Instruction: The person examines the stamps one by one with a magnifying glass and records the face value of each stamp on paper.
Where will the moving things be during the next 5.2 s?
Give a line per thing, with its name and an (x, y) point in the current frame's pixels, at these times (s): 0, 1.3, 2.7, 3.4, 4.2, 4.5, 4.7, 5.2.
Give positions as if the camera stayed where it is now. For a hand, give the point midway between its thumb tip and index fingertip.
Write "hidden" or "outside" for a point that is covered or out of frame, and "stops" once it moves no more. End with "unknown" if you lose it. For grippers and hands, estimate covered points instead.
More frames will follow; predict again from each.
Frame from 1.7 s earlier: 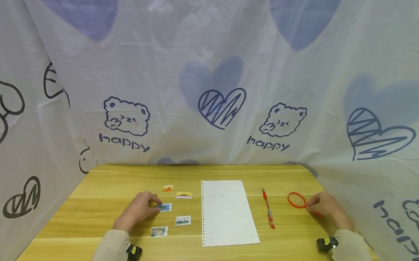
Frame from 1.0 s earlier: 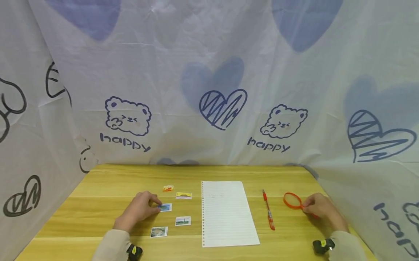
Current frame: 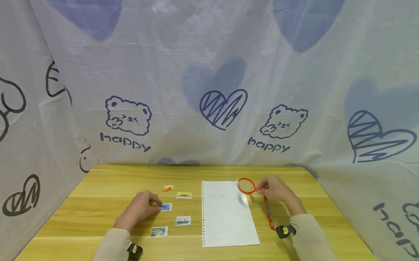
orange-red magnifying glass: (251, 188) (207, 190) (180, 199) (177, 204) (177, 204) (181, 203) (187, 201) (210, 196)
right hand: (255, 189) (215, 188) (190, 196) (186, 201) (186, 202) (190, 200) (196, 198) (217, 195)

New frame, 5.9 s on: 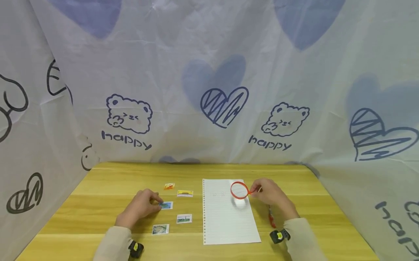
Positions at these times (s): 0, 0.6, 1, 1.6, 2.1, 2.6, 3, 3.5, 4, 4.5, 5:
orange-red magnifying glass: (244, 191) (264, 192) (276, 191) (289, 194) (296, 196) (297, 198) (298, 200) stops
right hand: (248, 191) (267, 194) (279, 193) (291, 195) (297, 197) (298, 200) (299, 200) stops

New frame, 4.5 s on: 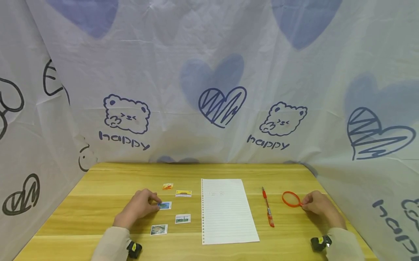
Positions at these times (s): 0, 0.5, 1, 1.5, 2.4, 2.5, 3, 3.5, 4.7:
red pen: (268, 207) (268, 207) (268, 207) (268, 207) (268, 207) (268, 207) (265, 207) (263, 207) (256, 182)
right hand: (297, 202) (297, 202) (294, 193) (284, 191) (268, 193) (267, 194) (261, 193) (257, 193) (253, 183)

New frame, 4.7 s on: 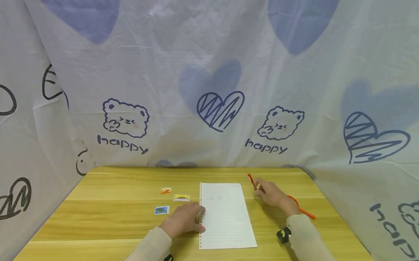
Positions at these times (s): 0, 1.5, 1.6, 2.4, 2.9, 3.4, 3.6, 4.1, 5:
red pen: (255, 186) (245, 180) (244, 181) (243, 184) stops
right hand: (251, 187) (236, 187) (235, 187) (230, 190) stops

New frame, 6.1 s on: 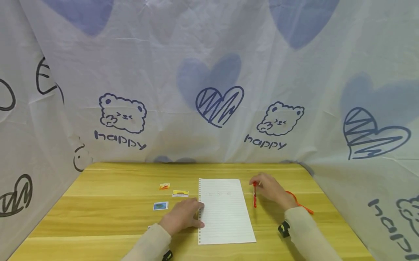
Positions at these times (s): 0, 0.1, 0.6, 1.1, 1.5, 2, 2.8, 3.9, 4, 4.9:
red pen: (255, 194) (257, 196) (267, 207) stops
left hand: (202, 212) (202, 212) (202, 212) (202, 212) (202, 212) (202, 212) (202, 212) (173, 198) (173, 199) (178, 190)
right hand: (249, 183) (251, 184) (261, 191) (261, 191) (258, 190) (255, 190) (256, 190) (267, 187) (269, 188) (288, 195)

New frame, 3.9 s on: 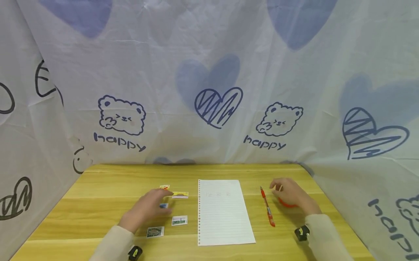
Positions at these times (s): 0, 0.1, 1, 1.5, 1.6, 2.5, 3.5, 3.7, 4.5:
orange-red magnifying glass: (289, 204) (289, 204) (289, 204) (292, 202) (292, 202) (291, 202) (290, 198) (285, 195) (261, 186)
left hand: (173, 200) (172, 200) (177, 191) stops
right hand: (267, 187) (269, 188) (288, 195) (292, 198) (291, 198) (293, 202) (290, 198) (287, 196) (264, 186)

